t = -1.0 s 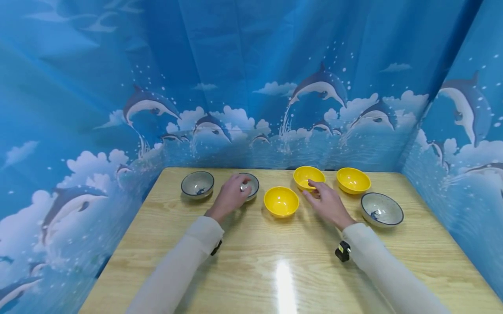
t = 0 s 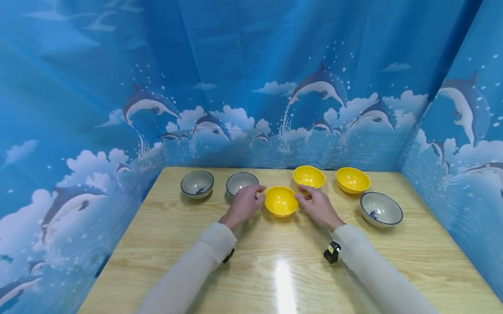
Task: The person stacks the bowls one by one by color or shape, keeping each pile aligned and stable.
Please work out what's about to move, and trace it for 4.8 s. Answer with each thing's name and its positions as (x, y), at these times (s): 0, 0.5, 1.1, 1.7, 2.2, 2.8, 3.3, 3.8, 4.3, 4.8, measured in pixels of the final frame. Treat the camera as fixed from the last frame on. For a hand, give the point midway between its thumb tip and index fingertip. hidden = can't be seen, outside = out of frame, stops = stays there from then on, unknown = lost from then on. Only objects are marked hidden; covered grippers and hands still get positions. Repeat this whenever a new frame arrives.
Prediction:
yellow bowl: (281, 201) (280, 202) (281, 202) (282, 204) (279, 207) (262, 217) (253, 226) (248, 233) (242, 239) (239, 243)
left hand: (266, 192) (267, 193) (266, 195) (267, 196) (263, 198) (248, 206) (239, 213) (233, 219) (228, 225) (225, 228)
right hand: (297, 190) (294, 191) (293, 194) (295, 196) (292, 200) (277, 208) (267, 216) (262, 223) (256, 229) (254, 233)

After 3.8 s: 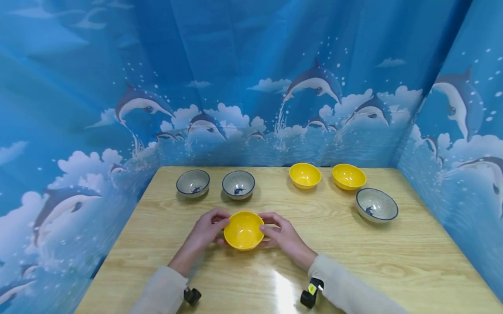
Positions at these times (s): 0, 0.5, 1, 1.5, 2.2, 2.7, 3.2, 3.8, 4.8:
yellow bowl: (244, 231) (238, 238) (235, 241) stops
left hand: (229, 218) (224, 224) stops
right hand: (258, 221) (253, 227) (250, 231) (250, 231) (250, 231) (265, 218) (277, 210) (297, 194) (318, 176)

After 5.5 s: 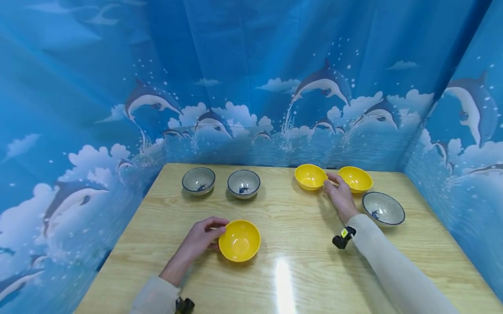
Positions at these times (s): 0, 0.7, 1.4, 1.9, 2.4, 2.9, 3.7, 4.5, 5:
yellow bowl: (310, 177) (311, 177) (310, 177) (310, 178) (307, 181) (302, 184) (294, 191) (283, 198) (275, 203)
right hand: (327, 177) (326, 174) (324, 176) (325, 176) (322, 179) (317, 181) (309, 186) (297, 191) (289, 195)

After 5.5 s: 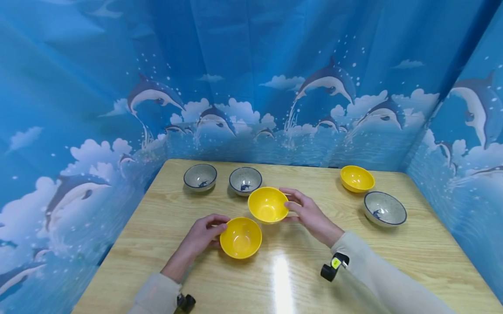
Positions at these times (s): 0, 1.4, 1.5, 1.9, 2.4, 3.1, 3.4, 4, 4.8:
yellow bowl: (240, 238) (239, 243) (239, 243) (238, 247) (239, 249) (240, 245) stops
yellow bowl: (268, 205) (251, 222) (250, 223) (247, 228) (243, 233) stops
right hand: (282, 196) (263, 211) (263, 211) (260, 214) (257, 220) stops

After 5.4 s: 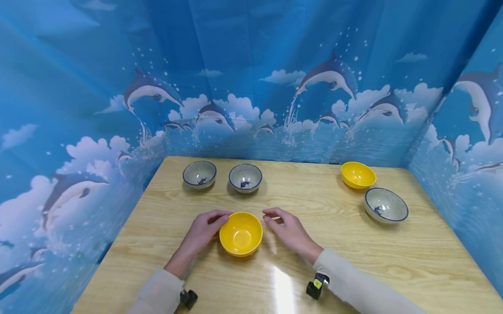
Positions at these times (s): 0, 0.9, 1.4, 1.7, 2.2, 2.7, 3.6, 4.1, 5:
right hand: (263, 215) (306, 187) (331, 174) (348, 167) (367, 162) (375, 161) (374, 168) (376, 170) (367, 169)

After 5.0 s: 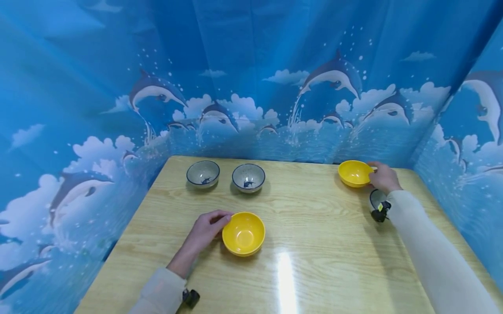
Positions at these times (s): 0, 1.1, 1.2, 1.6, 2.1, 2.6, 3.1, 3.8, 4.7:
yellow bowl: (356, 174) (340, 176) (337, 177) (327, 183) (311, 187) (299, 191) (291, 196) (277, 203) (258, 211)
right hand: (372, 169) (353, 169) (350, 170) (339, 174) (323, 177) (310, 181) (303, 184) (288, 190) (270, 197)

